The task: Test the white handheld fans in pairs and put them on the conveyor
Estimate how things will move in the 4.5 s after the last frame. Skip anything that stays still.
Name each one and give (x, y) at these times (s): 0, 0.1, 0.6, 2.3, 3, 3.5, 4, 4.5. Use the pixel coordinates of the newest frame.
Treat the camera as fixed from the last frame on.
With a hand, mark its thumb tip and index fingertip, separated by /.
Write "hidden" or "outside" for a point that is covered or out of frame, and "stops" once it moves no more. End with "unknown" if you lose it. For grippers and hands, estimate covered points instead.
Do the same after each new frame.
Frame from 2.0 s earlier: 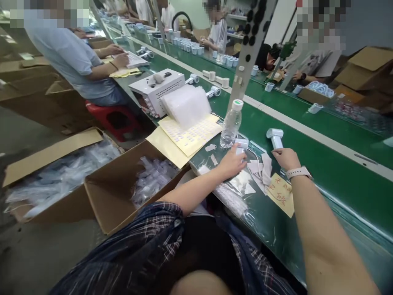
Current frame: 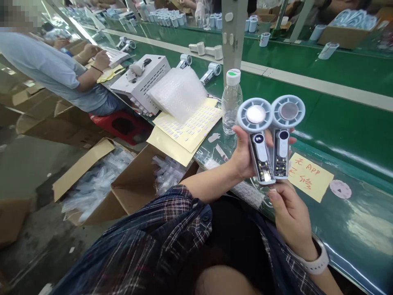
white handheld fan: (258, 135) (263, 136) (261, 138) (272, 175) (267, 179) (314, 164) (282, 156) (285, 160)
white handheld fan: (285, 129) (293, 132) (284, 130) (295, 189) (282, 192) (305, 189) (327, 185) (323, 179)
white charging cable: (261, 192) (265, 196) (267, 202) (249, 139) stops
white wiping cloth: (282, 152) (282, 152) (282, 152) (347, 172) (286, 162) (292, 164) (298, 167) hidden
left hand: (235, 119)/(268, 147) (237, 118)/(270, 148) (241, 129)/(269, 143) (259, 156)/(267, 195) (260, 161)/(266, 193) (276, 193)/(279, 180) (293, 185)/(284, 161) (289, 191)/(279, 169)
right hand: (269, 184)/(265, 192) (277, 183)/(272, 190) (275, 188)/(272, 200) (352, 162)/(312, 154) (287, 143)/(273, 153) unknown

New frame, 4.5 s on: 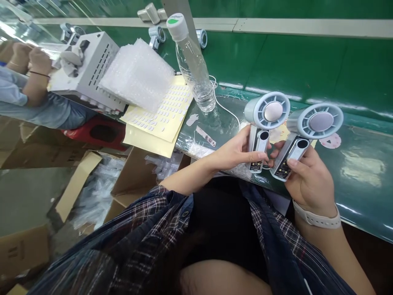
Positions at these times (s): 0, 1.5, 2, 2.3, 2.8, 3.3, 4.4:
white handheld fan: (264, 125) (251, 124) (258, 132) (263, 122) (267, 123) (270, 130) (258, 145)
white handheld fan: (307, 135) (292, 139) (296, 144) (303, 135) (316, 139) (321, 140) (311, 157)
left hand: (271, 157)/(261, 137) (258, 146)/(247, 131) (245, 141)/(246, 134) (260, 144)/(258, 130) (260, 129)/(270, 131) (256, 149)/(248, 132) (257, 162)/(260, 145)
right hand: (283, 157)/(287, 144) (280, 154)/(279, 144) (303, 152)/(275, 143) (312, 139)/(284, 133) (329, 137)/(293, 148) (324, 135)/(298, 134) (269, 164)/(290, 143)

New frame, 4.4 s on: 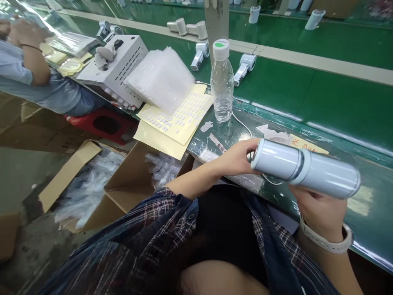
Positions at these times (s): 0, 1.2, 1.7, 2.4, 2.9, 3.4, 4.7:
white handheld fan: (276, 160) (88, 125) (225, 110) (319, 144) (313, 149) (311, 150) (272, 171)
white handheld fan: (327, 178) hidden hidden (345, 148) (349, 157) stops
bubble wrap bag: hidden hidden hidden (162, 74) (165, 77) (245, 123) (234, 157)
left hand: (275, 176)/(277, 160) (148, 128)/(208, 105) (232, 123)/(245, 103) (170, 77)/(155, 79) (172, 82)/(162, 82) (265, 155)/(272, 151) (272, 149)/(299, 141)

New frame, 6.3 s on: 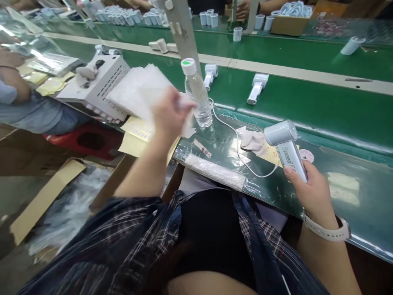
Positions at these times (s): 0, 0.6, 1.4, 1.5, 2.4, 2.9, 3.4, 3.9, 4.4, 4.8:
white handheld fan: (287, 147) (265, 158) (265, 164) (264, 164) (236, 136) (222, 130) (220, 130) (240, 140) (242, 162) (241, 159)
white handheld fan: (257, 87) (257, 87) (257, 87) (257, 87) (257, 87) (248, 75) (240, 83) (265, 139) stops
white handheld fan: (210, 75) (210, 75) (210, 75) (210, 75) (210, 75) (210, 75) (213, 83) (229, 108) (245, 134) (245, 134)
bubble wrap bag: (169, 107) (226, 142) (227, 142) (227, 142) (223, 142) stops
left hand: (190, 107)/(183, 106) (250, 160)/(248, 160) (249, 162)/(248, 161) (250, 163)/(249, 161) (233, 136)/(241, 141) (222, 128)/(233, 135) (213, 125)/(235, 142) (230, 140)/(245, 150) unknown
right hand: (285, 167)/(290, 171) (267, 178)/(273, 170) (266, 186)/(274, 185) (266, 186)/(274, 185) (277, 134)/(278, 127) (241, 90)/(245, 92) (234, 103)/(240, 102) (242, 167)/(248, 153) (242, 188)/(241, 174) (239, 181)/(241, 169)

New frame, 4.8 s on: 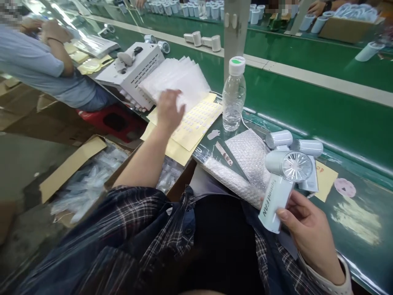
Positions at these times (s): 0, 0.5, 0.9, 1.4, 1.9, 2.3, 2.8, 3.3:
white handheld fan: (283, 182) (277, 179) (270, 178) (264, 179) (268, 188) (266, 184) (289, 183) (281, 181)
bubble wrap bag: hidden hidden hidden hidden (174, 91) (176, 95) (224, 133) (228, 153)
left hand: (183, 104)/(177, 96) (202, 127)/(205, 128) (253, 158)/(247, 157) (264, 164)/(262, 161) (175, 101)/(162, 97) (167, 100)/(152, 101) (246, 161)/(246, 162) (252, 167)/(251, 166)
right hand: (271, 203)/(270, 187) (266, 201)/(266, 185) (259, 200)/(264, 182) (257, 198)/(263, 183) (271, 212)/(258, 197) (261, 204)/(258, 188) (282, 202)/(292, 187) (278, 200)/(285, 187)

